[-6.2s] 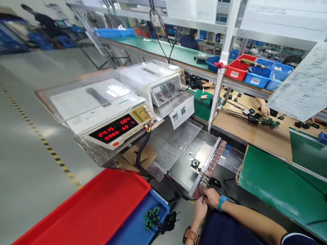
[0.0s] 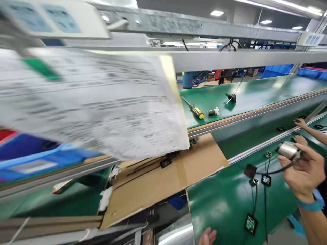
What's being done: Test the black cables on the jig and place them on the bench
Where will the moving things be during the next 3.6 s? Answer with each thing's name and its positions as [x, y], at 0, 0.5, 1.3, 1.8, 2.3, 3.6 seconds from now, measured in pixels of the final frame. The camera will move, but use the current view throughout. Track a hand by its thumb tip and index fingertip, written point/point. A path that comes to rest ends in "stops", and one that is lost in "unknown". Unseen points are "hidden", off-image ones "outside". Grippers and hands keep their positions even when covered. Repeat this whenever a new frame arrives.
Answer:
black cable with square module and round connector: [271, 171] outside outside hidden hidden outside
right hand: [270, 150]/[285, 140] outside outside unknown

